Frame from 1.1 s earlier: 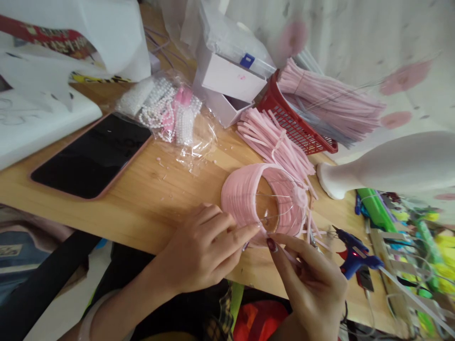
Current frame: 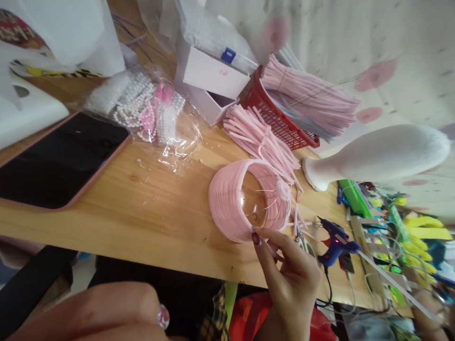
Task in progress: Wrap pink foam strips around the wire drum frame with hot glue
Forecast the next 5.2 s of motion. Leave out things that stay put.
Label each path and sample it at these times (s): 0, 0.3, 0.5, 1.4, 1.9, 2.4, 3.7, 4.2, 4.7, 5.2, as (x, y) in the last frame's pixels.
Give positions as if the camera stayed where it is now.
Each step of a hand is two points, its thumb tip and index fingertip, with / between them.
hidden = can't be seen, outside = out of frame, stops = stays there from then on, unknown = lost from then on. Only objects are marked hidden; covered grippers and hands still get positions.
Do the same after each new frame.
pink foam strip: (269, 248) (267, 247) (266, 246) (258, 236) (257, 235) (258, 233) (267, 237) (270, 253) (274, 255) (283, 271)
right hand: (256, 242)/(255, 237) (256, 243)/(254, 236) (258, 244)/(254, 236) (260, 244)/(250, 228) (261, 244)/(252, 227) (260, 242)/(251, 225) (275, 246)/(272, 237) (272, 253)/(276, 244) (297, 264)/(294, 262) (363, 279)/(347, 281)

